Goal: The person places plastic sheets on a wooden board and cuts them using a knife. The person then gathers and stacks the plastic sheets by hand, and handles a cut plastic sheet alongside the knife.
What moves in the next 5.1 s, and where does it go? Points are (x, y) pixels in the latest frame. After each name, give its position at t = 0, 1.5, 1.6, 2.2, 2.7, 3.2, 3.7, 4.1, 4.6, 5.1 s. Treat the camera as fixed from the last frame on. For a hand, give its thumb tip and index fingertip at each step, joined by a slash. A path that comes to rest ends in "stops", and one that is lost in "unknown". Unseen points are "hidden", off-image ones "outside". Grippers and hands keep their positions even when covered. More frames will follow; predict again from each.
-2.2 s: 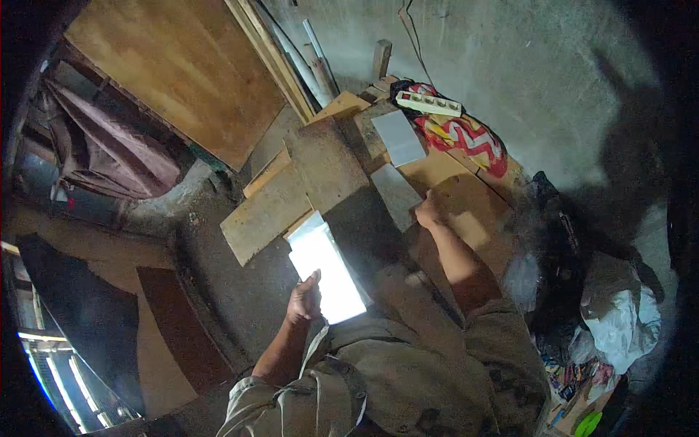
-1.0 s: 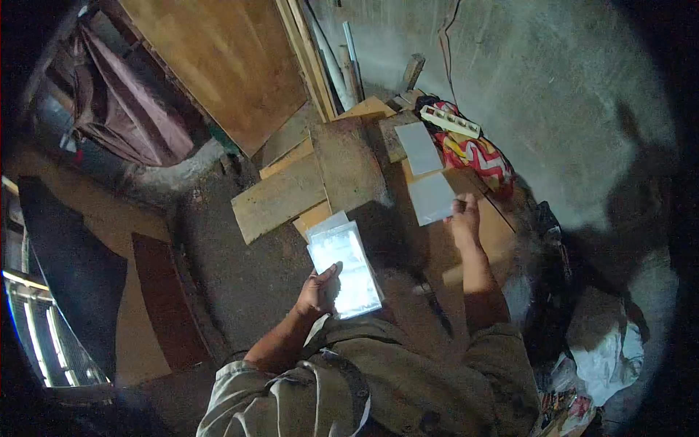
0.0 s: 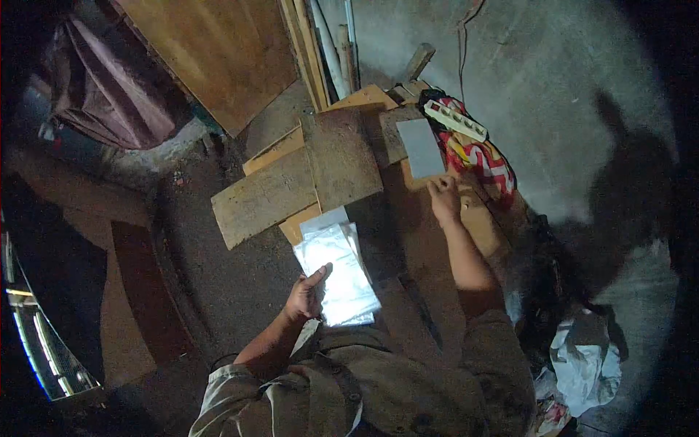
stack of clear plastic sheets: (335, 268) (363, 257) (365, 265) (333, 288) (297, 287) (313, 285) (325, 280) stops
clear plastic sheet: (421, 147) (399, 237) (397, 246) hidden hidden hidden hidden hidden hidden hidden
red, yellow and white patterned cloth: (483, 164) (483, 164) (483, 164) (483, 164) (483, 164) (476, 159) (445, 168) (437, 164) (478, 158) (487, 164)
white power strip: (455, 120) (455, 120) (455, 120) (455, 120) (455, 120) (455, 120) (451, 130) (462, 135) stops
left hand: (323, 269)/(329, 265) (347, 256)/(354, 254) (350, 263)/(355, 261) (314, 287)/(325, 279) (274, 294)/(277, 282) (294, 290)/(299, 280) (311, 280)/(316, 274) (308, 279)/(311, 273) (304, 284)/(307, 277) (310, 277)/(312, 269)
right hand: (428, 183)/(441, 176) (408, 269)/(412, 243) (409, 282)/(406, 259) (386, 302)/(378, 296) (464, 218)/(479, 211) (489, 183)/(499, 179) (422, 191)/(425, 184) (402, 170)/(401, 166) (461, 165)/(461, 166) (455, 153)/(461, 144)

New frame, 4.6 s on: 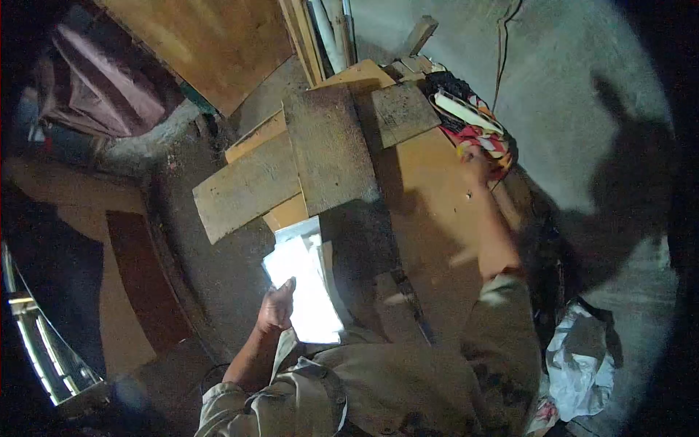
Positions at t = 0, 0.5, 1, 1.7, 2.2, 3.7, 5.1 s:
stack of clear plastic sheets: (305, 282) (306, 280) (309, 285) (320, 295) (337, 290) (449, 252) (405, 144)
red, yellow and white patterned cloth: (484, 145) (493, 152) (477, 159) stops
dark stained wooden board: (339, 180) (339, 180) (339, 180) (339, 180) (339, 180) (341, 195) (338, 200)
left hand: (288, 284)/(292, 274) (292, 279)/(296, 268) (291, 287)/(295, 281) (304, 299)/(308, 291) (312, 297)/(291, 266) (323, 225)/(321, 228) (317, 281)/(317, 271)
right hand: (465, 151)/(465, 153) (459, 138)/(465, 129) (365, 211)/(384, 184) (371, 215)/(385, 187) (345, 297)/(347, 277) (462, 256)/(452, 250) (401, 198)/(414, 176)

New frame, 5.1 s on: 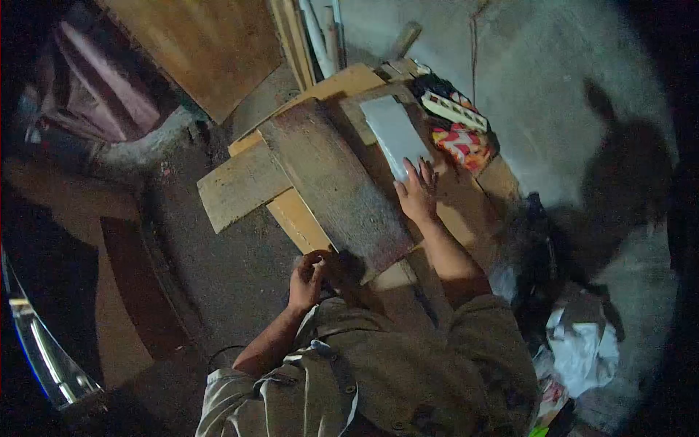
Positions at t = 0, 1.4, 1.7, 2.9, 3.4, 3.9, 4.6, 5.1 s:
small transparent plastic piece: hidden hidden hidden (455, 282) (455, 285) (445, 289) (381, 312) (432, 294)
left hand: (321, 263)/(319, 255) (346, 309)/(347, 293) (345, 307)/(345, 295) (336, 309)/(338, 300) (334, 305)/(333, 294) (350, 307)/(353, 293) (356, 307)/(360, 304) (355, 313)/(359, 301)
right hand: (395, 183)/(406, 161) (492, 301)/(511, 303) (492, 302)/(508, 300) (459, 288)/(460, 287) (465, 294)/(470, 289) (460, 300)/(456, 297) (396, 322)/(398, 303) (435, 307)/(433, 303)

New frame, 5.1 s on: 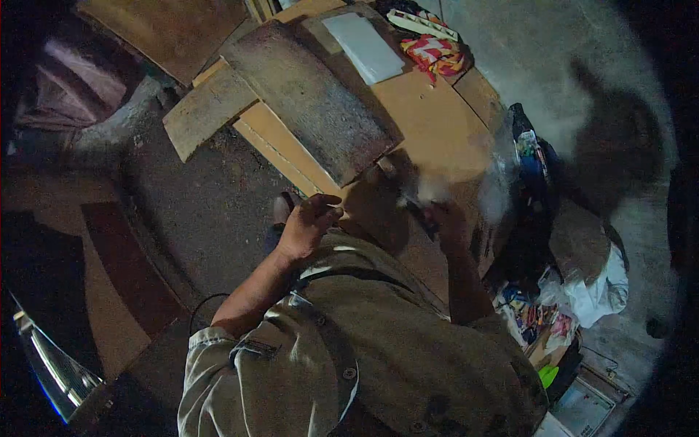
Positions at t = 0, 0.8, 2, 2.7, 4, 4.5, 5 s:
small transparent plastic piece: (422, 194) (431, 187) (356, 199) (350, 199) (325, 202) (317, 198) (329, 209)
left hand: (334, 211)/(339, 199) (338, 211)/(337, 202) (345, 200)/(354, 198) (316, 203)/(326, 197) (277, 203)/(287, 208) (274, 215)/(276, 204) (313, 237)/(318, 229)
right hand: (427, 209)/(425, 206) (431, 182)/(444, 174) (362, 215)/(359, 201) (372, 195)/(376, 164) (366, 180)/(368, 148) (360, 168)/(365, 135) (327, 184)/(323, 139)

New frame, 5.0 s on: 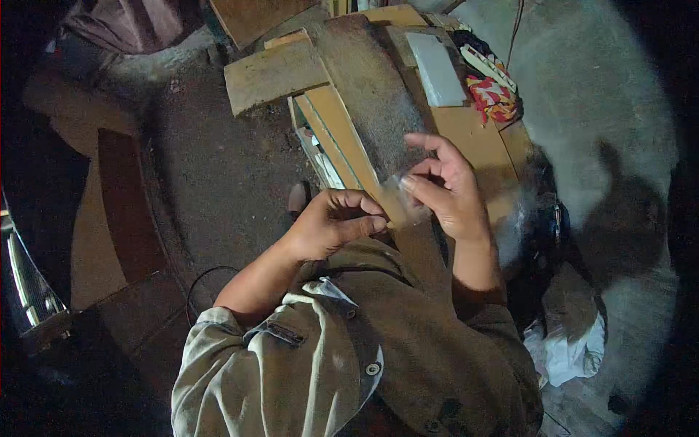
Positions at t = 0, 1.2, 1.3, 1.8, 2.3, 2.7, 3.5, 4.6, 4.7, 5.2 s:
dark-bladed knife: (443, 220) (443, 220) (443, 220) (443, 220) (443, 220) (443, 220) (452, 220) (415, 222) (410, 218) (401, 208)
small transparent plastic piece: (401, 202) (396, 188) (397, 189) (384, 184) (379, 216) (374, 227) (369, 212) (353, 201) (356, 207) (377, 222)
left hand: (377, 224)/(382, 218) (358, 182)/(362, 186) (354, 180)/(360, 184) (351, 174)/(357, 176) (375, 205)/(380, 207) (374, 203)/(371, 213) (365, 184)/(362, 199) (352, 173)/(356, 178) (366, 185)/(364, 192) (376, 220)/(379, 219)
right hand: (409, 179)/(413, 140) (425, 182)/(433, 157) (424, 182)/(436, 156) (409, 202)/(412, 176) (392, 201)/(390, 190) (399, 211)/(396, 207) (430, 241)/(435, 220) (434, 264)/(438, 236) (430, 258)/(436, 230) (432, 239)/(434, 213)

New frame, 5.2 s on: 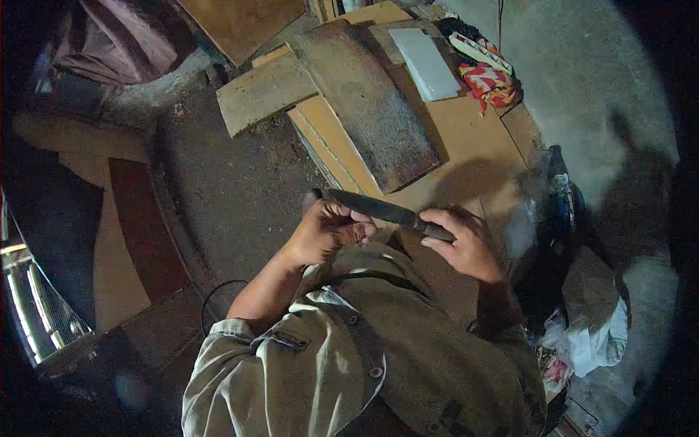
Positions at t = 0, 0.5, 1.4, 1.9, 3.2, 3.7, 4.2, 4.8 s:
dark-bladed knife: (390, 214) (449, 176) (445, 146) (412, 213) (455, 187) (431, 119) (482, 167) (498, 178)
small transparent plastic piece: (369, 229) (382, 223) (382, 220) (329, 179) (369, 234) (392, 164) (435, 181) (480, 201)
left hand: (367, 228)/(372, 227) (371, 204)/(375, 205) (378, 214)/(381, 211) (325, 165)/(330, 166) (368, 222)/(370, 222) (369, 194)/(364, 180) (369, 211)/(364, 204) (381, 219)/(382, 214)
right hand: (428, 241)/(427, 215) (426, 225)/(430, 214) (407, 204)/(418, 193) (428, 250)/(433, 235) (440, 204)/(439, 203) (403, 158)/(415, 152) (468, 198)/(478, 193) (480, 208)/(490, 207)

